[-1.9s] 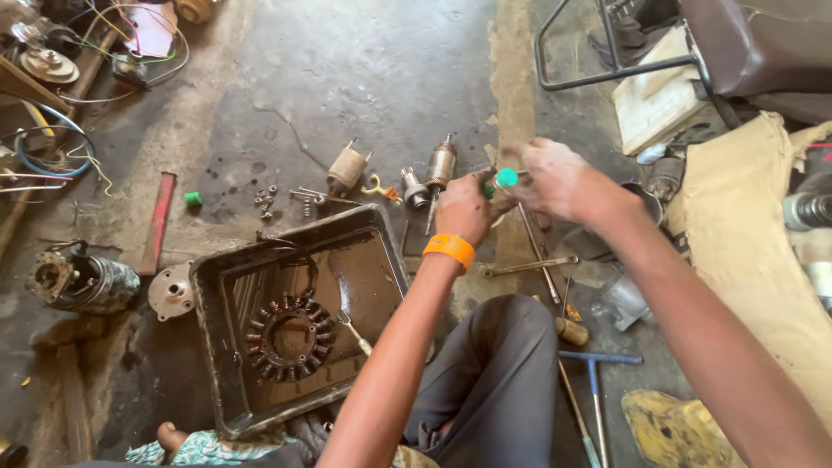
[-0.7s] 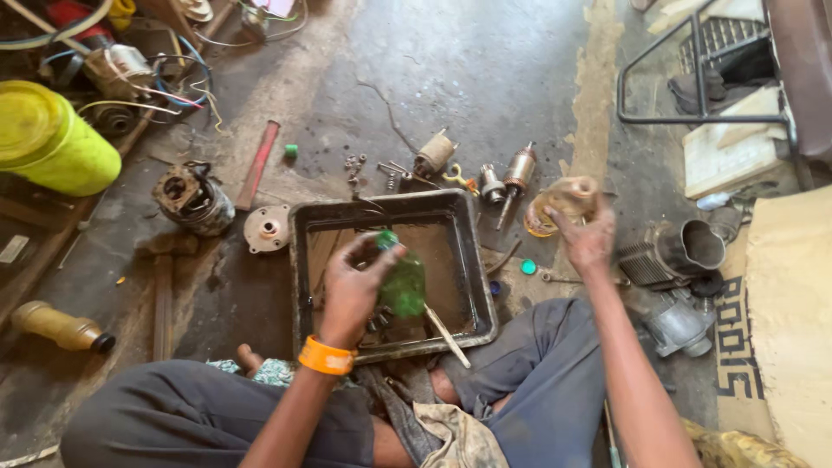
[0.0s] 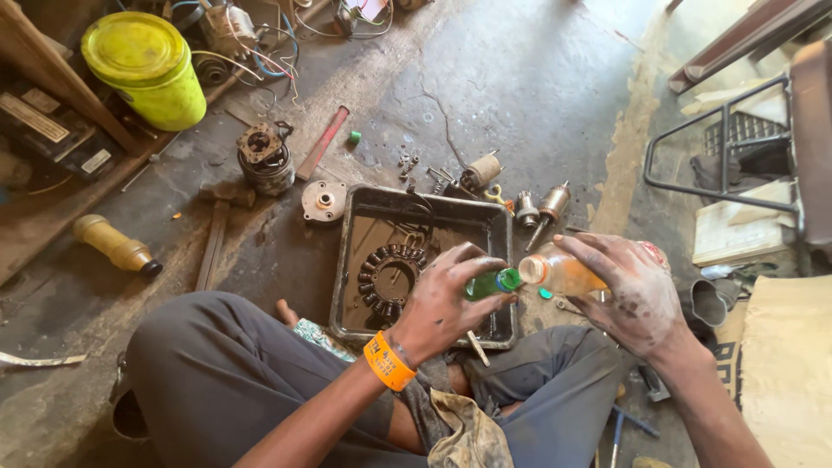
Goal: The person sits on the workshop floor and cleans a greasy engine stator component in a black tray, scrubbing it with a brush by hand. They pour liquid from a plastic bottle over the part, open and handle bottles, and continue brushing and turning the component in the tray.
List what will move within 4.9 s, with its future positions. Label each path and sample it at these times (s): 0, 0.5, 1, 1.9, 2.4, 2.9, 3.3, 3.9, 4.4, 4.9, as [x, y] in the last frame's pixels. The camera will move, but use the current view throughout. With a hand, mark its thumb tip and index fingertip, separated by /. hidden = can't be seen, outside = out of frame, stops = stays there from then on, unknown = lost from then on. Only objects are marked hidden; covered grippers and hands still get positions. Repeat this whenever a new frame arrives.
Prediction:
clear plastic bottle with red and white label: [588, 272] [602, 262] [607, 264] [610, 260] [614, 259] [613, 259] [616, 256] stops
right hand: [567, 300]/[564, 235] [586, 297]/[566, 232] [592, 297]/[567, 234] [599, 299]/[571, 231] [605, 299]/[572, 232] [603, 297]/[571, 230] [603, 293]/[573, 230] [605, 292]/[572, 230] stops

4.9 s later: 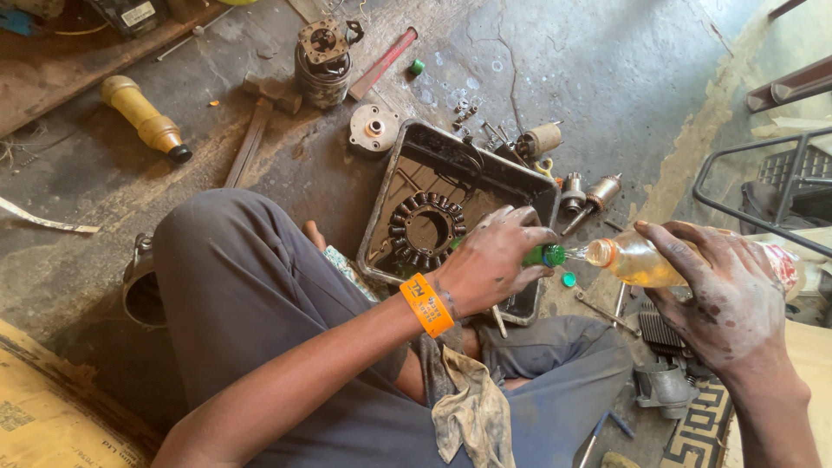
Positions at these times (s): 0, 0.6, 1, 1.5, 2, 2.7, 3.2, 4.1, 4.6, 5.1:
clear plastic bottle with red and white label: [689, 261] [684, 262] [683, 261] [686, 260] [688, 259] [689, 256] [695, 252] [701, 248] [642, 238] [541, 231]
left hand: [547, 276]/[552, 239] [545, 276]/[550, 243] [545, 276]/[550, 244] [546, 276]/[550, 246] [546, 276]/[551, 245] [546, 279]/[550, 252] [550, 276]/[553, 253] [553, 277]/[556, 254] [568, 287]/[570, 249] [541, 295]/[555, 255]
right hand: [656, 290]/[645, 223] [652, 290]/[638, 223] [651, 287]/[635, 221] [653, 285]/[634, 220] [652, 286]/[630, 219] [650, 286]/[619, 221] [655, 286]/[615, 219] [660, 273]/[601, 220] [626, 268]/[634, 198] [546, 271]/[551, 212]

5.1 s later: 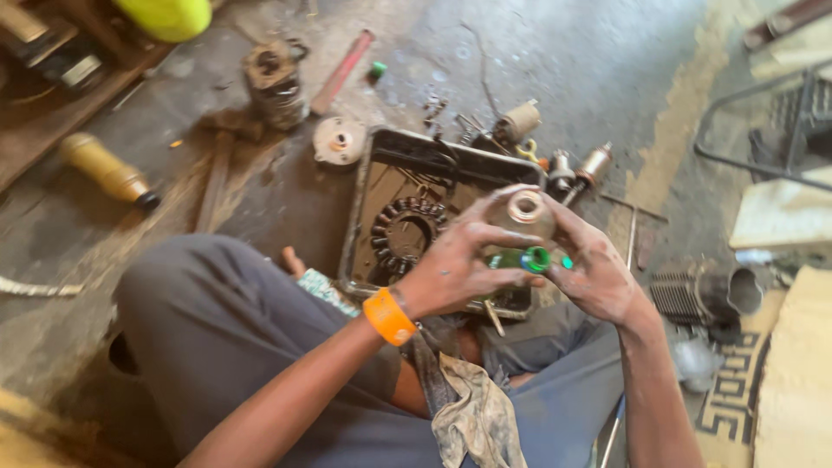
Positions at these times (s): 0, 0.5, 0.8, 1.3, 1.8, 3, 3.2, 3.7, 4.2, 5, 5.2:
green plastic bottle: [510, 260] [499, 289] [503, 305] [520, 328] [542, 337] [507, 310] [507, 307] [512, 318] [528, 349] [535, 364] [535, 359]
clear plastic bottle with red and white label: [524, 218] [517, 239] [524, 252] [552, 274] [568, 298] [533, 258] [530, 257] [538, 264] [561, 306] [570, 320] [579, 316]
teal green bottle cap: [567, 263] [567, 263] [567, 263] [567, 263] [567, 263] [569, 259] [569, 259] [595, 211] [575, 292] [585, 308] [591, 299]
blue bottle cap: hidden hidden hidden [564, 307] [568, 341] [550, 290] [548, 287] [554, 294] [574, 332] [581, 349] [581, 340]
left hand: [531, 286]/[540, 243] [515, 295]/[530, 255] [526, 312]/[539, 273] [544, 334]/[556, 297] [556, 358]/[568, 316] [536, 317]/[544, 278] [533, 310]/[543, 273] [541, 322]/[551, 284] [557, 352]/[572, 316] [563, 371]/[578, 338] [566, 367]/[576, 338]
right hand: [537, 259]/[534, 196] [539, 279]/[546, 260] [543, 267]/[547, 251] [576, 326]/[577, 299] [585, 347]/[588, 316] [559, 266]/[560, 245] [558, 266]/[564, 242] [588, 230]/[572, 202] [589, 311]/[551, 271] [591, 326]/[576, 289] [609, 319]/[595, 281]

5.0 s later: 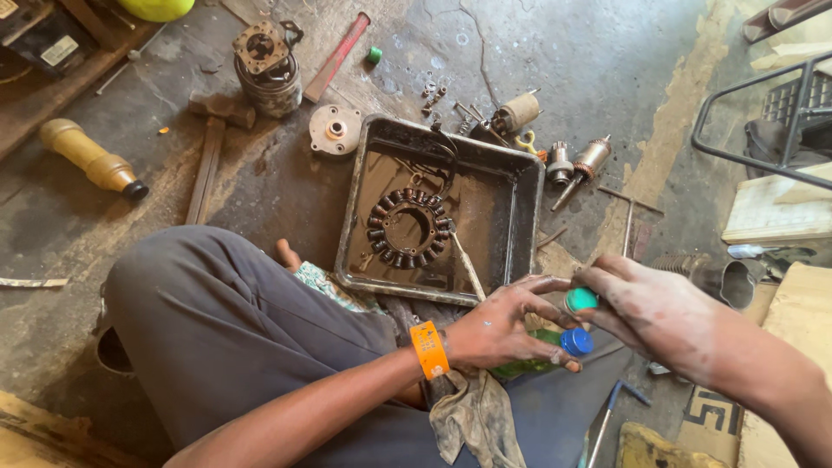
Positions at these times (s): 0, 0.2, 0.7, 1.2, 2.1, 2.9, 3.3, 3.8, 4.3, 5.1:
green plastic bottle: [530, 356] [532, 353] [516, 339] [515, 377] [518, 285] [468, 318] [468, 333] [504, 280] [511, 267] [670, 202]
clear plastic bottle with red and white label: [564, 312] [574, 308] [589, 237] [616, 258] stops
teal green bottle cap: [581, 300] [587, 292] [572, 264] [560, 241] stops
blue bottle cap: [577, 342] [578, 334] [571, 308] [564, 343] [542, 292] [526, 294] [524, 271] [521, 244] [506, 234] [730, 171]
left hand: [559, 364]/[574, 331] [562, 360]/[572, 331] [561, 328]/[569, 316] [560, 353]/[568, 346] [527, 304]/[522, 267] [502, 307]/[501, 288] [499, 312]/[492, 284] [518, 266]/[501, 244] [512, 252]/[498, 229] [394, 240]/[394, 232]
right hand: [588, 320]/[573, 282] [606, 313]/[592, 274] [628, 281]/[616, 233] [569, 321]/[588, 326] [534, 269]/[547, 280] [515, 286]/[524, 289] [508, 292]/[514, 304] [466, 305]/[491, 265] [522, 272]/[505, 254] [642, 206]/[639, 192]

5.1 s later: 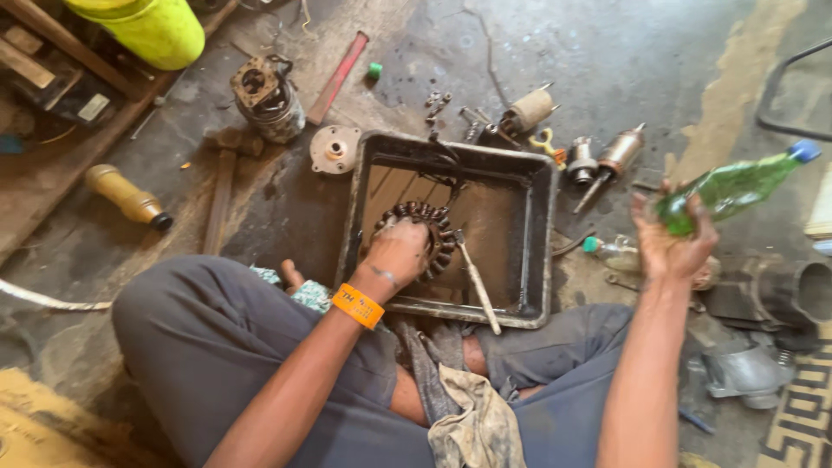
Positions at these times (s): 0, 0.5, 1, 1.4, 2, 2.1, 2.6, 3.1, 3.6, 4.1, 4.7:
green plastic bottle: [728, 192] [637, 194] stops
blue bottle cap: [805, 151] [676, 178] [685, 176] stops
greasy ring-shaped engine stator: [416, 241] [413, 240] [423, 233] [422, 223] [417, 213] [414, 205] [419, 210] [420, 213] [439, 201] [436, 196] [422, 209]
thin pale-handled cleaning brush: [478, 285] [478, 285] [478, 285] [480, 235] [474, 254] [474, 251] [452, 230] [461, 219] [458, 234] [444, 255] [461, 228]
left hand: [419, 250]/[420, 242] [411, 260]/[417, 255] [432, 256]/[435, 250] [438, 221]/[432, 187] [421, 194]/[397, 171] [421, 182]/[389, 158] [418, 176]/[396, 185] [419, 180]/[399, 182] [453, 175]/[430, 161] [446, 167]/[425, 154] [408, 170]/[387, 175]
right hand: [696, 198]/[693, 182] [619, 182]/[665, 179] [539, 264]/[544, 242] [497, 246]/[492, 231] [491, 255]/[483, 236] [492, 256]/[486, 236] [475, 256]/[471, 236] [478, 263]/[469, 242] [484, 255]/[476, 234] [488, 259]/[484, 242] [478, 257]/[479, 235]

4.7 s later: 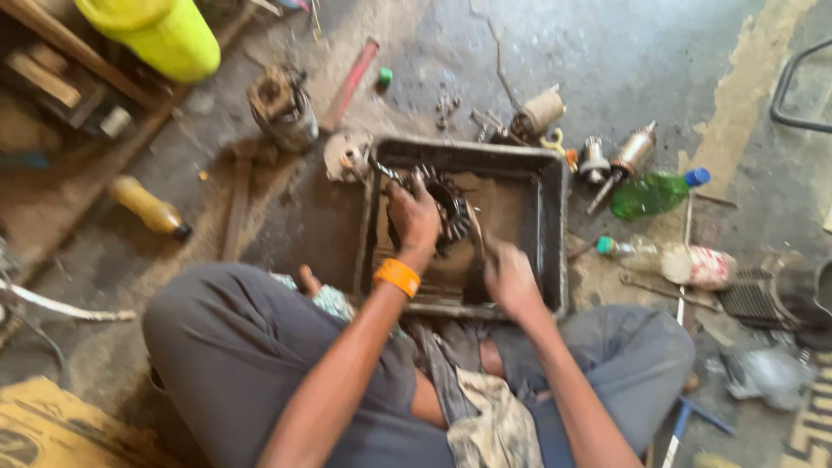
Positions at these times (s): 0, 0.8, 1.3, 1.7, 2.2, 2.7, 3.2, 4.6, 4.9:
greasy ring-shaped engine stator: [433, 212] [438, 209] [434, 209] [432, 209] [434, 200] [436, 200] [433, 193] [425, 205] [419, 202]
thin pale-handled cleaning brush: [478, 234] [484, 227] [474, 249] [478, 250] [481, 239] [470, 240] [471, 227] [457, 220] [455, 220]
left hand: [418, 174]/[397, 179] [426, 185]/[428, 192] [420, 181]/[415, 198] [420, 180]/[418, 196] [425, 171]/[428, 180] [433, 176]/[429, 189] [431, 170]/[420, 180] [416, 179]/[400, 190] [411, 175]/[397, 189]
right hand: [489, 259]/[490, 237] [498, 243]/[497, 227] [489, 279]/[484, 254] [486, 281]/[482, 254] [495, 251]/[492, 230] [481, 270]/[479, 248] [481, 260]/[479, 237] [469, 260]/[466, 227] [469, 260]/[461, 229]

